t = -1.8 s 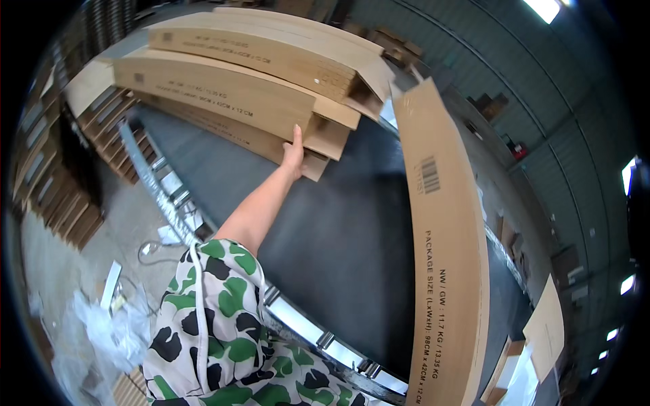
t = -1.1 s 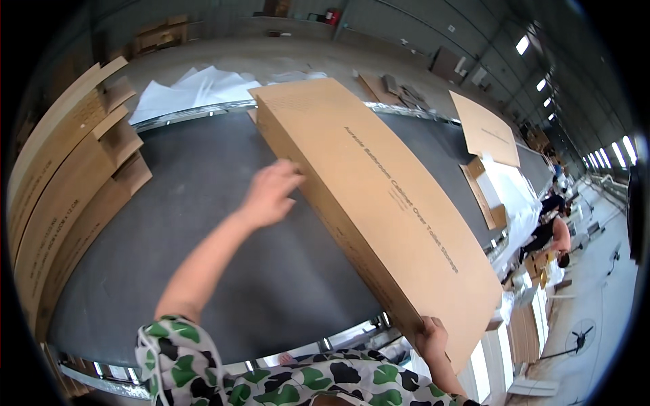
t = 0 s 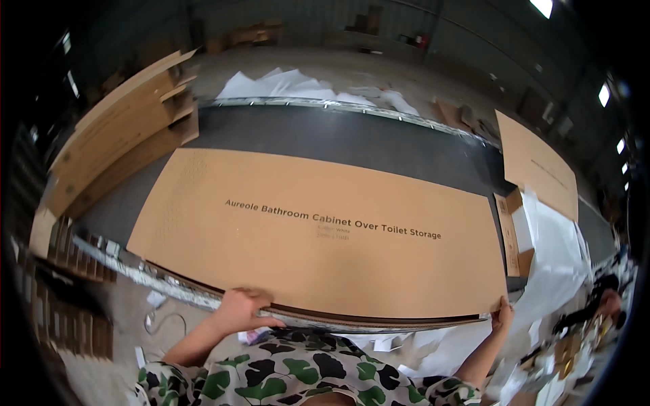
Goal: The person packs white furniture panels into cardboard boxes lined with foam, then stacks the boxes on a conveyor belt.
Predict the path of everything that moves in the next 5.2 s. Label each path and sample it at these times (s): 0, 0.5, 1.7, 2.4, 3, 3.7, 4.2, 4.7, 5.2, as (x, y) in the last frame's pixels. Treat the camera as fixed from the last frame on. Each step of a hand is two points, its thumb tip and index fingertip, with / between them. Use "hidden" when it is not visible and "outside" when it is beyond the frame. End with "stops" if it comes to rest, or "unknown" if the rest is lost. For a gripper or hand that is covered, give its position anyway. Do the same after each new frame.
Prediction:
foam-lined cardboard box: (325, 233) (341, 215) (371, 246) (357, 249) stops
left hand: (278, 324)/(267, 306) (302, 64)/(309, 42) (270, 278)/(256, 282) (457, 393)/(457, 391) (452, 383)/(459, 383) outside/(427, 405) (402, 402)/(412, 403) outside/(401, 404) outside
right hand: (506, 293)/(502, 292) (474, 251)/(478, 235) (382, 292)/(399, 296) outside (431, 405)/(424, 402) outside outside outside outside

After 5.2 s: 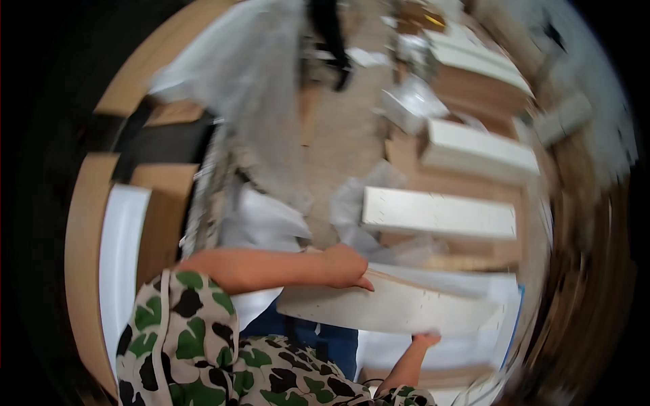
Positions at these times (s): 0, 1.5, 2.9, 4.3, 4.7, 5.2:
narrow white drilled panels: (391, 302) (140, 296) (130, 266) hidden hidden hidden
left hand: (374, 287)/(352, 269) (155, 332)/(136, 322) (152, 321)/(138, 309) (329, 87)/(331, 83) (352, 77)/(351, 78) (341, 99)/(338, 103)
right hand: (440, 331)/(435, 319) (160, 173)/(162, 181) (161, 212)/(170, 226) (411, 176)/(413, 182) (405, 110)/(407, 115) (410, 114)/(412, 117)

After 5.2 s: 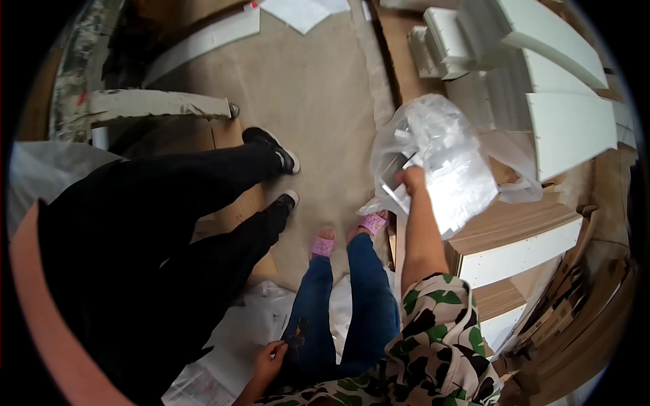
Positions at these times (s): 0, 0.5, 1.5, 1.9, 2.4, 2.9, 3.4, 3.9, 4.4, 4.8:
wide white drilled panels: (572, 127) (572, 127) (577, 127) (581, 105) (563, 39) (557, 39) (571, 72) (590, 162) outside outside
small white foam strip: hidden hidden (551, 179) (551, 137) (527, 42) (511, 33) (554, 164) (520, 364) outside outside
left hand: (289, 347)/(286, 342) (312, 337)/(312, 333) (509, 111)/(493, 96) (549, 79)/(521, 74) (514, 11)/(495, 3) (487, 7)/(475, 0) (533, 54)/(515, 61) (564, 91)/(552, 99) unknown
right hand: (400, 172)/(405, 175) (413, 137)/(430, 130) (541, 182)/(534, 176) (542, 139)/(536, 137) (516, 36)/(512, 40) (497, 28)/(491, 38) (545, 170)/(535, 160) (517, 370)/(520, 336) outside outside

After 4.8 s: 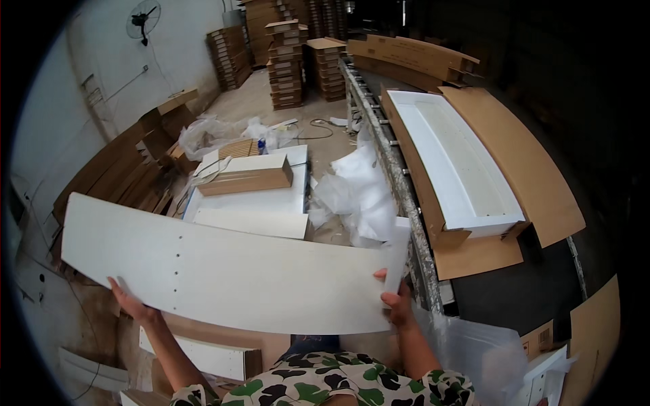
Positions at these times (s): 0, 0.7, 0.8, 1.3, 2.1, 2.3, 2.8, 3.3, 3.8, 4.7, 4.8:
wide white drilled panels: (223, 272) (433, 149) (441, 150) (443, 160) (439, 155) (439, 151) (431, 145) stops
small white foam strip: (396, 259) (527, 243) (534, 240) (506, 206) (492, 240) (472, 242) (478, 263) hidden hidden hidden hidden
translucent foam sheet: hidden hidden hidden hidden hidden hidden hidden (361, 157) (361, 157) (388, 208) (385, 212)
left hand: (115, 278)/(121, 262) (395, 107)/(403, 115) (415, 113)/(421, 121) (424, 132)/(420, 135) (437, 187)/(453, 192) (432, 199)/(449, 207) (434, 197)/(451, 204) (312, 132)/(310, 136) (308, 218)/(303, 221) (319, 232)/(321, 233) (319, 234)/(320, 235)
right hand: (386, 298)/(380, 279) (508, 247)/(505, 246) (508, 242)/(515, 247) (487, 208)/(491, 214) (476, 242)/(498, 253) (461, 244)/(478, 250) (458, 264)/(460, 269) (471, 272)/(480, 268) (473, 245)/(481, 243) (386, 248)/(391, 248) (385, 250)/(390, 249)

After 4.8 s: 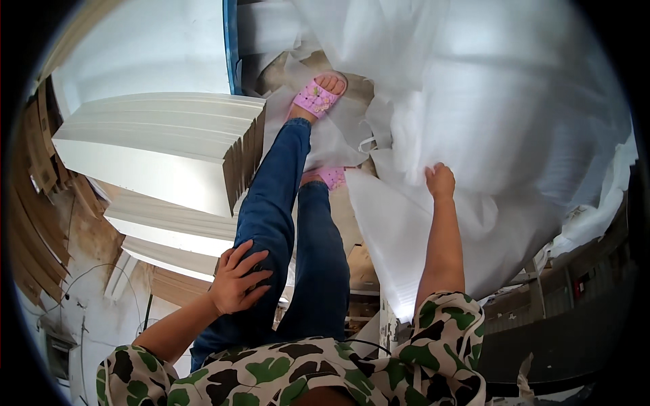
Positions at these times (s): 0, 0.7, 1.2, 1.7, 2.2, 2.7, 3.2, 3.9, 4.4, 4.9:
translucent foam sheet: (487, 112) (491, 111) (572, 135) hidden outside outside outside outside outside outside
left hand: (266, 288)/(269, 276) (262, 288)/(268, 276) (307, 261)/(301, 249) (564, 154)/(476, 83) (440, 340)/(427, 285) (324, 319)/(316, 314) unknown
right hand: (428, 169)/(437, 172) (451, 161)/(453, 165) (569, 217)/(566, 216) (376, 385)/(373, 385) (330, 405)/(326, 397) (331, 399)/(333, 393) (346, 399)/(352, 395) outside (427, 399)/(423, 399) outside

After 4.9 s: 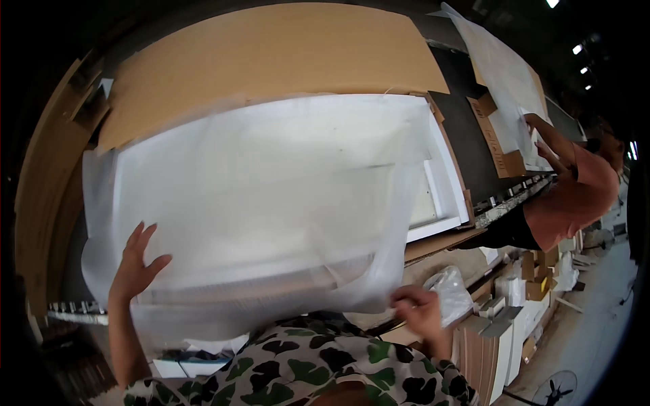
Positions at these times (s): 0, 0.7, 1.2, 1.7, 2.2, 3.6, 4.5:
translucent foam sheet: (264, 218) (305, 231) (261, 209) (253, 208) (256, 204) (154, 317) (154, 317)
left hand: (161, 261)/(149, 227) (200, 247)/(182, 217) (168, 234)/(151, 212) (156, 194)/(147, 198) (164, 190)/(152, 198) (151, 402)/(152, 399) (70, 355)/(66, 353)
right hand: (399, 292)/(401, 290) (499, 224)/(499, 228) (398, 147)/(396, 140) (426, 142)/(430, 145) (424, 146)/(429, 144) (118, 288)/(106, 278) (108, 236)/(114, 226)

